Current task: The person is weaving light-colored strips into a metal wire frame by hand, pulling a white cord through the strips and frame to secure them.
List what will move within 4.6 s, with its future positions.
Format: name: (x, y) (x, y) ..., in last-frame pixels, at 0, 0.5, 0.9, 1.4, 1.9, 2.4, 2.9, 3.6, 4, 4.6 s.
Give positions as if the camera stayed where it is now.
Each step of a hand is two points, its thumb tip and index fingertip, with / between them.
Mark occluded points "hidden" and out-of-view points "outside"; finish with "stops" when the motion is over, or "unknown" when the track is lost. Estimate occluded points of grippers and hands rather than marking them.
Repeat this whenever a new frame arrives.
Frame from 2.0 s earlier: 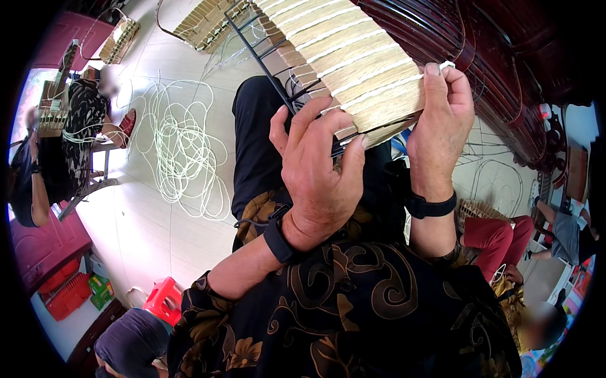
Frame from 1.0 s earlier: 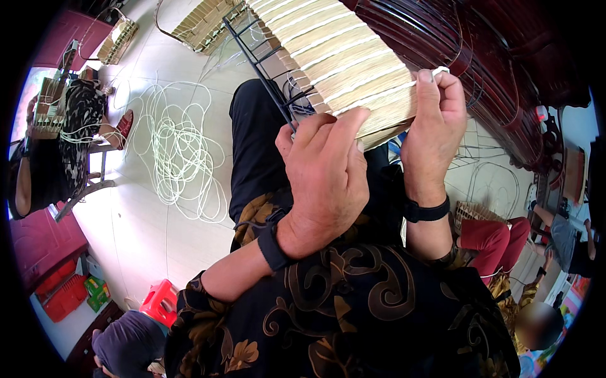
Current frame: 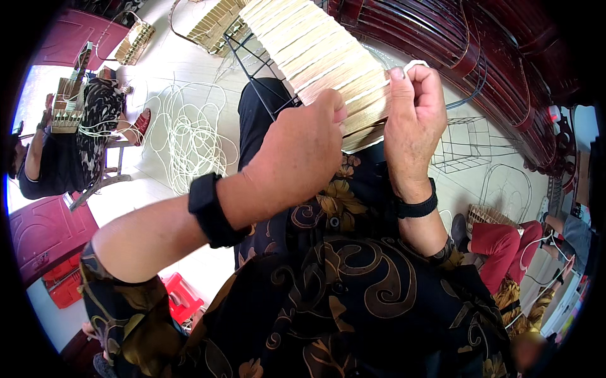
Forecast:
wire basket frame with woven strips: (312, 66) (312, 70) (304, 68) (317, 64) (328, 65) (328, 68) (330, 68) (318, 63) (320, 64) (315, 68)
white cord: (412, 64) (415, 64) (401, 56) (418, 55) (424, 55) (421, 56) (424, 58) (414, 57) (416, 56) (421, 59)
left hand: (340, 125)/(335, 118) (337, 144)/(334, 125) (327, 137)/(315, 118) (339, 132)/(325, 120) (336, 126)/(324, 109) (333, 122)/(323, 109) (339, 127)/(328, 114) (326, 126)/(315, 111) (327, 124)/(316, 112) (338, 138)/(332, 128)
right hand: (395, 70)/(400, 81) (402, 69)/(401, 78) (391, 60)/(390, 71) (409, 57)/(407, 66) (416, 56)/(414, 65) (412, 58)/(411, 65) (412, 60)/(412, 69) (400, 60)/(400, 69) (401, 61)/(400, 70) (415, 61)/(412, 69)

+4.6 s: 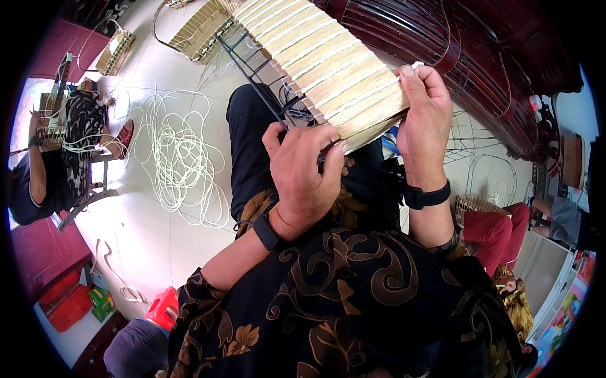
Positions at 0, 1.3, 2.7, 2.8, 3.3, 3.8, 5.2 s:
wire basket frame with woven strips: (314, 76) (325, 152) (340, 131) (338, 132) (331, 142) (336, 139) (335, 148)
white cord: (416, 65) (400, 97) (407, 87) (405, 86) (419, 95) (428, 99) (433, 111)
left hand: (339, 145)/(335, 135) (380, 124)/(376, 115) (404, 107)/(408, 100) (402, 107)/(404, 100) (398, 114)/(393, 117) (402, 114)/(395, 117) (412, 119)/(397, 122)
right hand: (410, 67)/(407, 75) (403, 102)/(397, 103) (401, 91)/(402, 93) (401, 91)/(403, 95) (421, 93)/(418, 98) (435, 92)/(426, 90) (421, 127)/(416, 103)

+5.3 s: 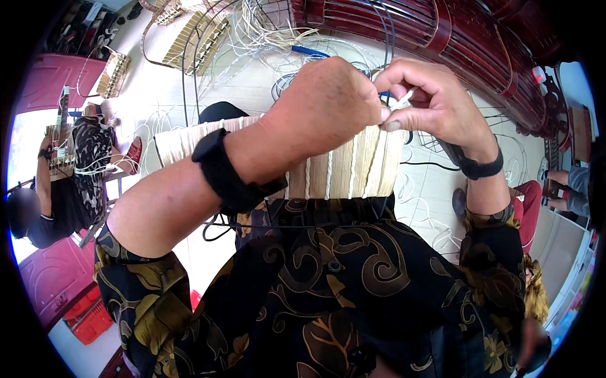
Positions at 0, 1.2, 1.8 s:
white cord: (400, 102) (379, 109) (380, 105)
left hand: (376, 115)/(363, 119) (351, 109)/(342, 107) (365, 105)/(352, 112)
right hand: (385, 123)/(380, 96) (387, 113)/(389, 117) (383, 111)/(378, 115)

